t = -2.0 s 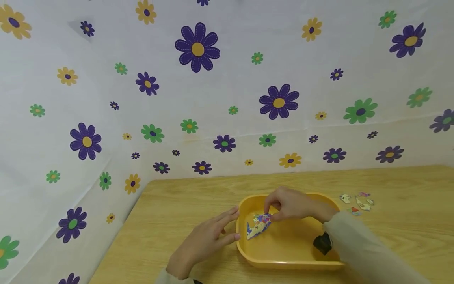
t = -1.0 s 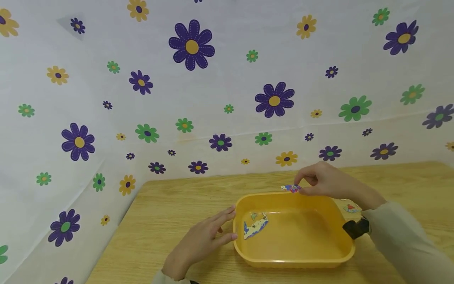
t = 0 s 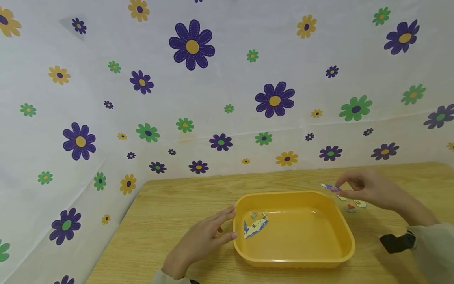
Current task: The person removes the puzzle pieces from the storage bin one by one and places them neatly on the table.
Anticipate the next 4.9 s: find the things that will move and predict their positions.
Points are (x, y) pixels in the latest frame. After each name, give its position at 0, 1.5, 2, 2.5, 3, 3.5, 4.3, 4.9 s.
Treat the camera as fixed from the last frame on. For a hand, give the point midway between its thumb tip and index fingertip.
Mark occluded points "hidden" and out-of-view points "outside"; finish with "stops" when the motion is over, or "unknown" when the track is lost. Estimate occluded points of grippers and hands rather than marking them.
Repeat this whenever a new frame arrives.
purple and pink puzzle piece: (332, 188) (374, 191) (380, 198) (385, 206) stops
right hand: (335, 190) (376, 194) unknown

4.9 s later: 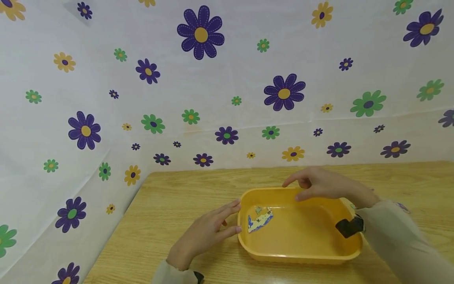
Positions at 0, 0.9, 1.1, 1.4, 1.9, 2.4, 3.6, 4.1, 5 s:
large cream and blue puzzle piece: (260, 221) (260, 221) (260, 221) (260, 221) (259, 222) (261, 223) (279, 194) (293, 185) (329, 182)
right hand: (288, 192) (270, 210) (267, 212) (266, 215) (267, 217) (268, 218) (287, 195) (301, 187) (338, 185)

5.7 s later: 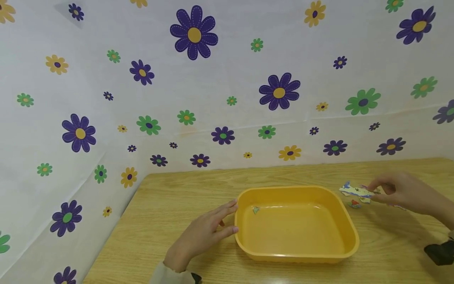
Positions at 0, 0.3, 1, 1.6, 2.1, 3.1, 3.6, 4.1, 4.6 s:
large cream and blue puzzle piece: (357, 192) (367, 204) (376, 220) stops
right hand: (365, 193) (375, 206) (385, 214) (359, 188) (338, 181) (299, 182) (283, 181) (272, 184) (262, 196)

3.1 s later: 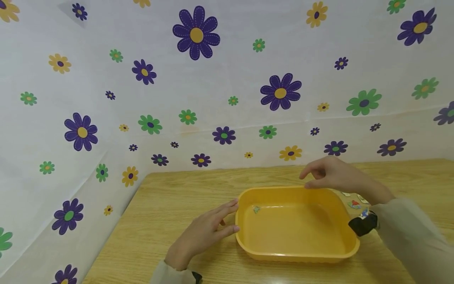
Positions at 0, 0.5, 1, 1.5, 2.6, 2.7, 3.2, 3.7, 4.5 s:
right hand: (300, 182) (284, 181) (273, 184) (263, 196) (262, 214) (262, 214) (261, 214) (260, 216) (261, 208)

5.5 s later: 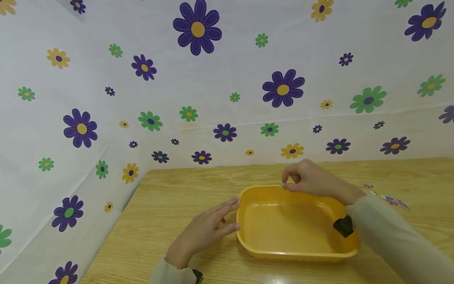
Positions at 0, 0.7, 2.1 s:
tiny green puzzle piece: (282, 185) (301, 177) (351, 189)
right hand: (283, 186) (300, 178) (351, 189)

